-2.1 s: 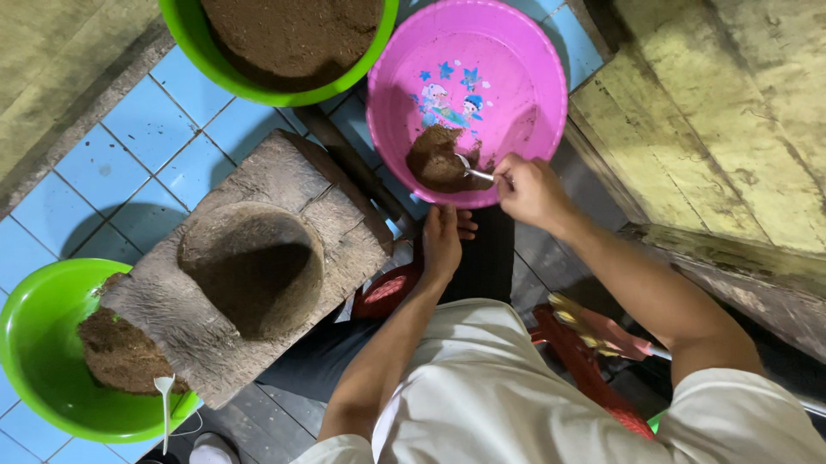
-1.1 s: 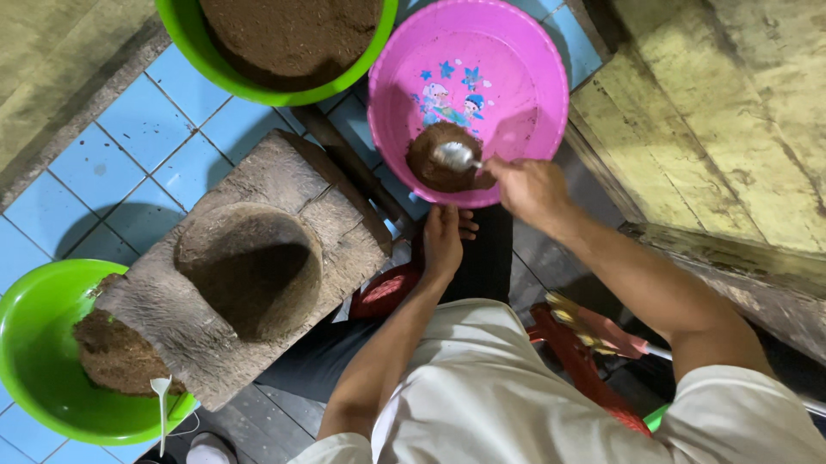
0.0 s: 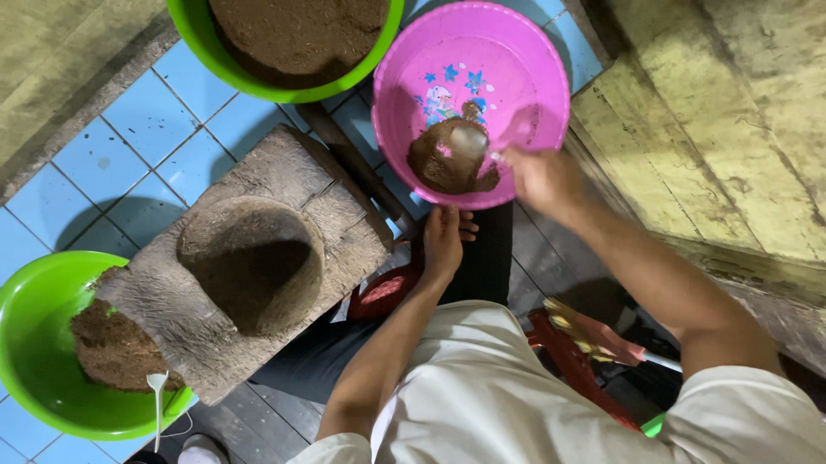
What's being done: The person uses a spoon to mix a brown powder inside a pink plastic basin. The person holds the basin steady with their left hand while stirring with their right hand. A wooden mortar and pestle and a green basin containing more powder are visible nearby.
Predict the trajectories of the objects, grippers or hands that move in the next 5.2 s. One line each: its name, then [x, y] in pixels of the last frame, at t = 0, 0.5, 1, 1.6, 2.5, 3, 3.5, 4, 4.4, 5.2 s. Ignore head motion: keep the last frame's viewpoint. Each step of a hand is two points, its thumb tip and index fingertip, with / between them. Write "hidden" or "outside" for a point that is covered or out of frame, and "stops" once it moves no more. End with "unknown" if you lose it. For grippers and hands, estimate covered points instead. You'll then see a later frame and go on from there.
metal spoon: [480, 147] [454, 174] [473, 177] [491, 163] [497, 169] [465, 176] [457, 177] [445, 166] [443, 141] [479, 171]
right hand: [507, 162]/[512, 182] [485, 194]/[489, 194] [506, 188]/[508, 191] [526, 177]/[520, 175] [534, 180]/[529, 183] [495, 185]/[497, 192] [489, 189]/[491, 195] [476, 180]/[475, 181] [475, 158]/[474, 159] [513, 183]/[510, 191]

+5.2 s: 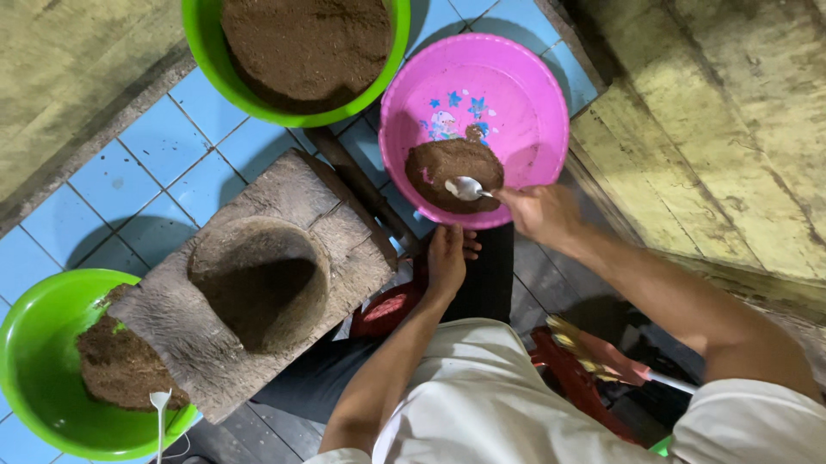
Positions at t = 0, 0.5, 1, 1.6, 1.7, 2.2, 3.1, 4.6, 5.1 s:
metal spoon: [479, 191] [478, 170] [497, 176] [506, 113] [502, 136] [492, 119] [496, 113] [468, 163] [445, 149]
right hand: [512, 202]/[509, 210] [503, 186]/[506, 191] [521, 193]/[521, 197] [530, 135]/[538, 132] [527, 154]/[533, 149] [518, 136]/[525, 132] [522, 131]/[528, 129] [503, 165]/[508, 161] [465, 143]/[456, 140]

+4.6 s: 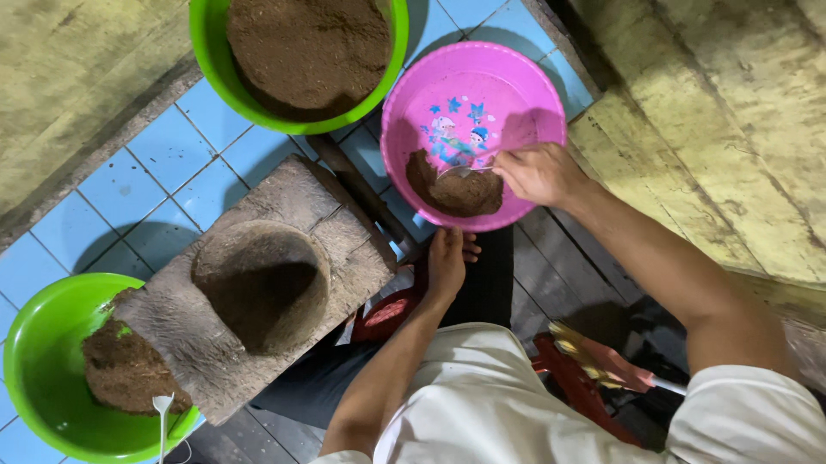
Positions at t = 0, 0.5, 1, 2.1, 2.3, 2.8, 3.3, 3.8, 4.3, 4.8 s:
metal spoon: [467, 169] [445, 155] [442, 131] [445, 126] [444, 158] [445, 133] [531, 139] [538, 155] [519, 153] [489, 157]
right hand: [501, 170]/[506, 166] [464, 149]/[455, 147] [469, 136]/[474, 136] [466, 136]/[471, 136] [467, 153]/[465, 153] [470, 137]/[462, 135] [563, 155]/[567, 151] [565, 181]/[564, 176] [549, 188]/[543, 173] [524, 179]/[515, 168]

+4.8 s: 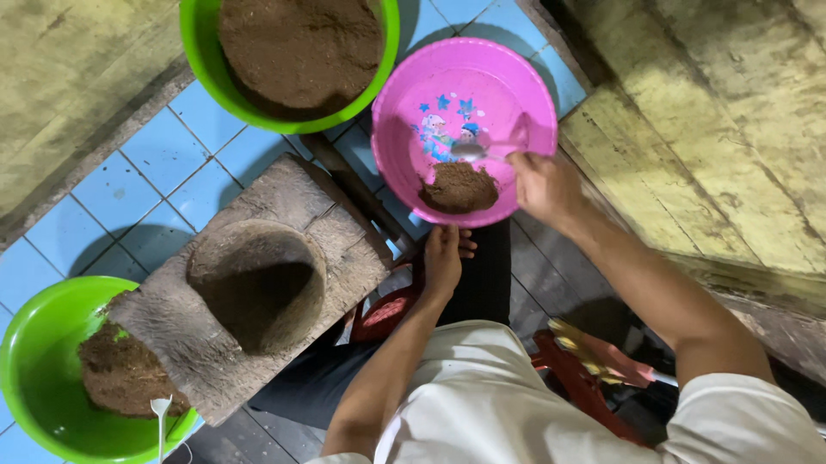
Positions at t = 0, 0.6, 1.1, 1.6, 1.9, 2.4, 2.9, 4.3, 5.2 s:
metal spoon: [483, 155] [456, 166] [471, 169] [483, 189] [481, 183] [472, 199] [483, 190] [484, 188] [505, 188]
right hand: [518, 175]/[509, 165] [491, 170]/[481, 170] [518, 178]/[508, 178] [517, 200]/[515, 198] [520, 199]/[514, 194] [499, 206]/[509, 208] [516, 204]/[517, 204] [526, 198]/[514, 191] [540, 178]/[538, 179]

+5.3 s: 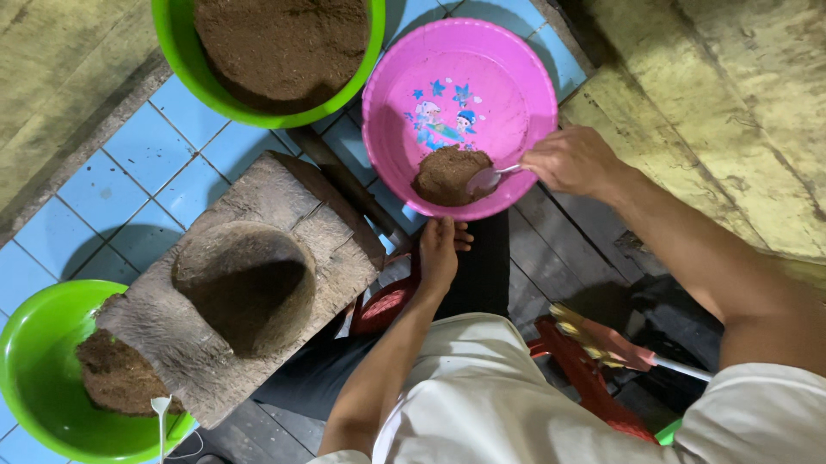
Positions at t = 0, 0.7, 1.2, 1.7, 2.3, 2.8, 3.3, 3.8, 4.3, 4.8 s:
metal spoon: [497, 174] [499, 181] [491, 156] [491, 165] [477, 186] [474, 163] [443, 119] outside [406, 77] [419, 161]
left hand: [448, 218]/[458, 221] [448, 216]/[459, 221] [447, 216]/[457, 219] [449, 216]/[458, 218] [432, 213]/[444, 217] [439, 227]/[445, 224] [444, 234]/[450, 233] [444, 237]/[450, 238] [452, 230]/[457, 225] [437, 216]/[444, 215]
right hand: [530, 167]/[525, 164] [537, 190]/[535, 190] [528, 161]/[528, 153] [538, 177]/[525, 169] [501, 193]/[497, 193] [502, 169]/[496, 168] [482, 126]/[468, 121] [318, 11]/outside [460, 82]/[434, 76] [460, 165]/[443, 166]

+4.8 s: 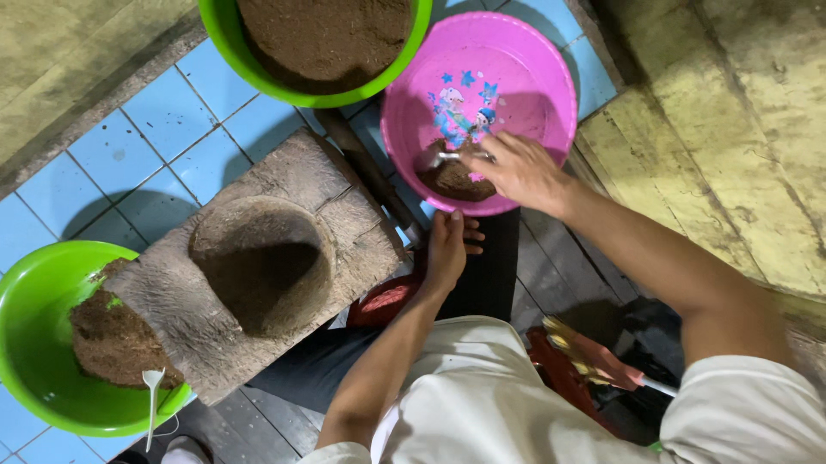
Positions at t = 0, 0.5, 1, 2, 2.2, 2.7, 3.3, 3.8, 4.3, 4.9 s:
metal spoon: [448, 155] [462, 112] [475, 182] [490, 160] [490, 156] [455, 99] outside [517, 120] [506, 135] [515, 160]
left hand: [456, 213]/[462, 213] [456, 212]/[462, 213] [458, 213]/[463, 213] [504, 256]/[506, 293] [501, 251]/[504, 289] [493, 243]/[503, 283] [504, 241]/[501, 283] [511, 253]/[510, 291] [478, 241]/[490, 245] [460, 214]/[471, 212]
right hand: [488, 163]/[472, 163] [501, 131]/[485, 128] [502, 189]/[497, 189] [523, 168]/[511, 166] [526, 166]/[512, 164] [500, 105]/[484, 104] [433, 16]/outside [557, 144]/[543, 130] [543, 162]/[534, 152] [552, 184]/[540, 172]

